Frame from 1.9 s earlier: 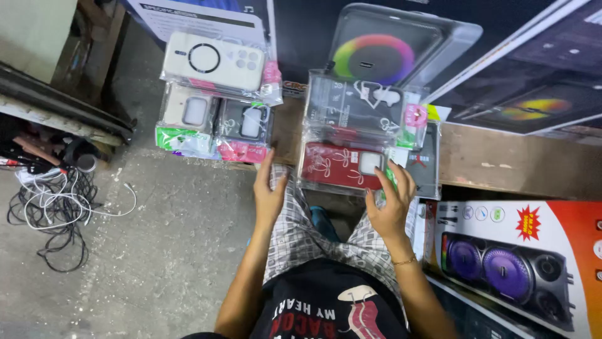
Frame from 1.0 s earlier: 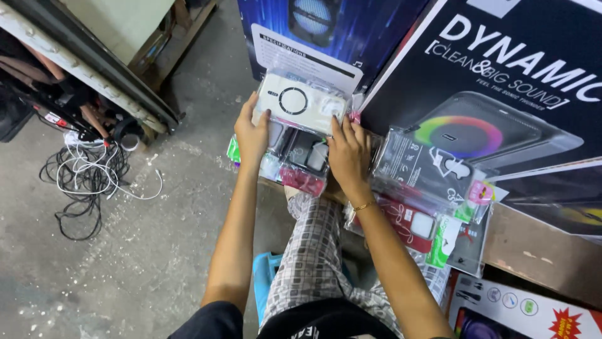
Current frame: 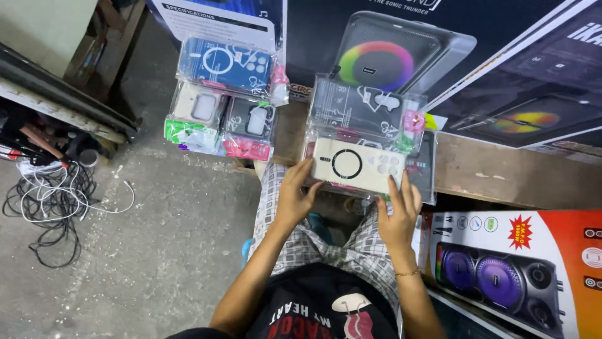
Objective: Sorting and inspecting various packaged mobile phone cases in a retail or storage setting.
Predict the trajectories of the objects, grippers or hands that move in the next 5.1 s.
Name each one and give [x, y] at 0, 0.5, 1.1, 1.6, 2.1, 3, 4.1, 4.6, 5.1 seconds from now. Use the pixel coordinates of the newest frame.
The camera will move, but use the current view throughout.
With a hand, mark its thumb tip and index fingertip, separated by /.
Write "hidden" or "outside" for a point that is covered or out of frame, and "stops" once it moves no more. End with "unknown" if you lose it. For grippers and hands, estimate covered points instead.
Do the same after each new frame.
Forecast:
white phone case with black ring: [358, 167] [350, 170] [345, 172] [345, 172] [345, 172] [345, 172] hidden hidden hidden
blue phone case with white ring: [226, 64] [226, 64] [226, 64] [222, 68] [222, 74] [274, 100] [350, 171] stops
left hand: [319, 184]/[311, 159] [316, 186]/[309, 161] [272, 159]/[261, 135] [189, 92]/[162, 66] [191, 92]/[174, 74] [241, 117]/[232, 98] [322, 190]/[315, 170] [302, 185]/[295, 164] [219, 126]/[179, 102]
right hand: [378, 197]/[389, 178] [368, 201]/[374, 184] [352, 173]/[355, 157] [257, 112]/[261, 80] [262, 98]/[259, 80] [313, 117]/[311, 106] [374, 205]/[382, 192] [382, 197]/[393, 181] [261, 119]/[261, 91]

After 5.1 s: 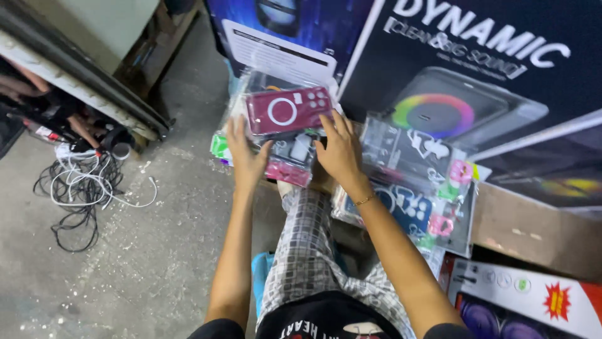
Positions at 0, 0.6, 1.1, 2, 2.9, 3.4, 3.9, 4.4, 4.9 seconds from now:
maroon phone case with white ring: [289, 109] [287, 109] [398, 167] [398, 210] [395, 211] [395, 211] [395, 211] hidden hidden
black phone case with gold G: [273, 88] [273, 88] [273, 88] [273, 88] [286, 101] [277, 105] [385, 167] [402, 215] [394, 207]
left hand: [272, 143]/[240, 116] [263, 140]/[241, 117] [348, 187]/[335, 155] [358, 219]/[352, 191] [260, 106]/[244, 89] [253, 124]/[236, 108] [345, 188]/[327, 149] [363, 227]/[355, 194] [358, 218]/[349, 189]
right hand: [314, 144]/[320, 118] [320, 136]/[325, 113] [430, 205]/[446, 197] [416, 247]/[424, 235] [308, 137]/[311, 114] [313, 134]/[316, 117] [424, 206]/[432, 192] [432, 251]/[441, 241] [417, 244]/[428, 231]

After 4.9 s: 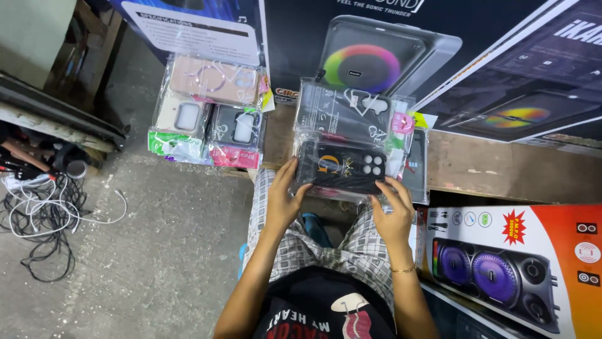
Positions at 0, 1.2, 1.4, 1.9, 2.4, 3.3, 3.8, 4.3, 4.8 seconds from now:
pale pink phone case with ring: [214, 81] [210, 81] [209, 87] [202, 92] [276, 103] [345, 162] [343, 159] [327, 157] [327, 157]
left hand: [310, 186]/[295, 160] [185, 100]/[172, 83] [185, 106]/[169, 90] [172, 112]/[162, 98] [232, 135]/[220, 108] [289, 163]/[286, 140] [294, 158]/[290, 136] [188, 115]/[179, 97] [174, 95]/[166, 88]
right hand: [372, 197]/[378, 182] [243, 121]/[250, 87] [247, 117]/[250, 86] [245, 115]/[244, 84] [317, 132]/[326, 110] [417, 180]/[415, 164] [398, 180]/[407, 163] [276, 132]/[274, 95] [252, 109]/[248, 81]

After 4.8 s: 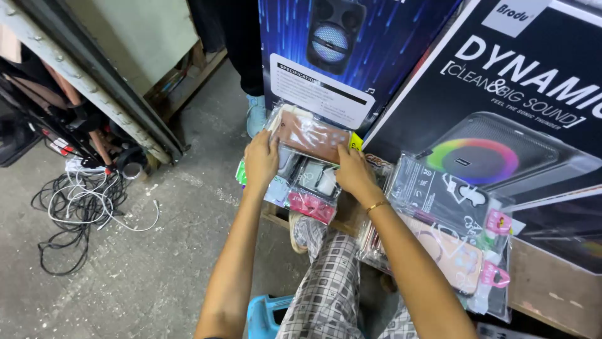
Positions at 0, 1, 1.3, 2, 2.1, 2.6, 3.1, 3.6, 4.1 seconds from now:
brown leather phone case: [315, 136] [396, 167] [429, 232] [424, 251] [425, 251] [443, 253] stops
cream phone case with green header: [284, 141] [284, 141] [284, 141] [284, 141] [284, 141] [284, 141] [286, 138] [294, 146] [407, 198]
left hand: [275, 139]/[269, 131] [329, 188]/[325, 153] [382, 231]/[376, 206] [384, 251]/[373, 219] [380, 252]/[368, 218] [262, 194]/[256, 172] [260, 154]/[259, 143] [266, 182]/[262, 163] [375, 237]/[370, 211]
right hand: [338, 170]/[341, 144] [443, 221]/[466, 188] [471, 285]/[495, 266] [450, 298]/[475, 273] [452, 302]/[480, 276] [342, 252]/[349, 227] [282, 178]/[294, 154] [298, 196]/[307, 171] [407, 255]/[423, 234]

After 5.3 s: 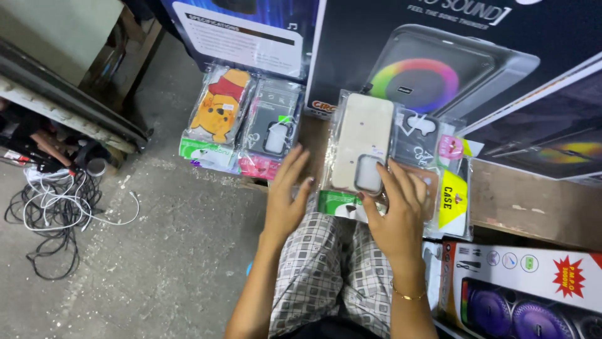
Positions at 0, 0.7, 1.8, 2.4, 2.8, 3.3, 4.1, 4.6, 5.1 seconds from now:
Winnie the Pooh phone case: [219, 105] [228, 109] [341, 125] [366, 141] [366, 143] [371, 137] [371, 137] [371, 137] hidden
black phone case with white bows: hidden hidden [226, 109] [226, 109] [226, 109] [226, 109] [215, 103] [325, 118] [368, 137]
left hand: [309, 180]/[306, 152] [207, 124]/[193, 114] [308, 165]/[301, 137] [339, 171]/[328, 144] [312, 165]/[303, 134] [206, 129]/[195, 115] [192, 132]/[187, 119] [289, 160]/[284, 133] [343, 170]/[333, 142]
right hand: [363, 196]/[378, 168] [226, 155]/[231, 124] [340, 188]/[358, 156] [369, 192]/[386, 165] [362, 197]/[380, 166] [224, 175]/[227, 143] [222, 161]/[225, 131] [319, 186]/[339, 153] [369, 194]/[389, 165]

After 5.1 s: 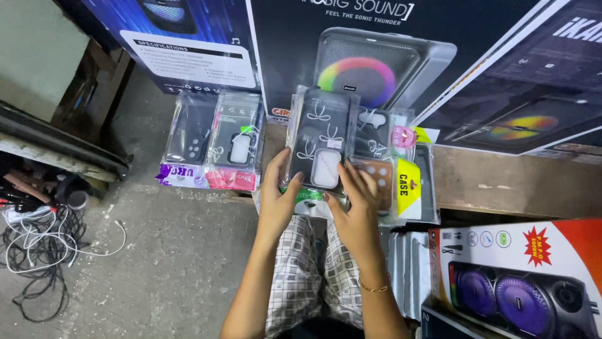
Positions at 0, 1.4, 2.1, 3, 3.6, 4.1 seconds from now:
dark navy UKC phone case: [190, 130] [190, 132] [162, 132] [323, 137] [325, 137] [318, 136]
left hand: [300, 176]/[287, 150] [180, 157]/[170, 151] [148, 173]/[137, 156] [303, 181]/[294, 152] [300, 175]/[294, 145] [162, 177]/[161, 162]
right hand: [327, 196]/[341, 165] [196, 175]/[190, 152] [177, 183]/[175, 154] [332, 188]/[346, 157] [326, 188]/[352, 153] [185, 211]/[187, 168]

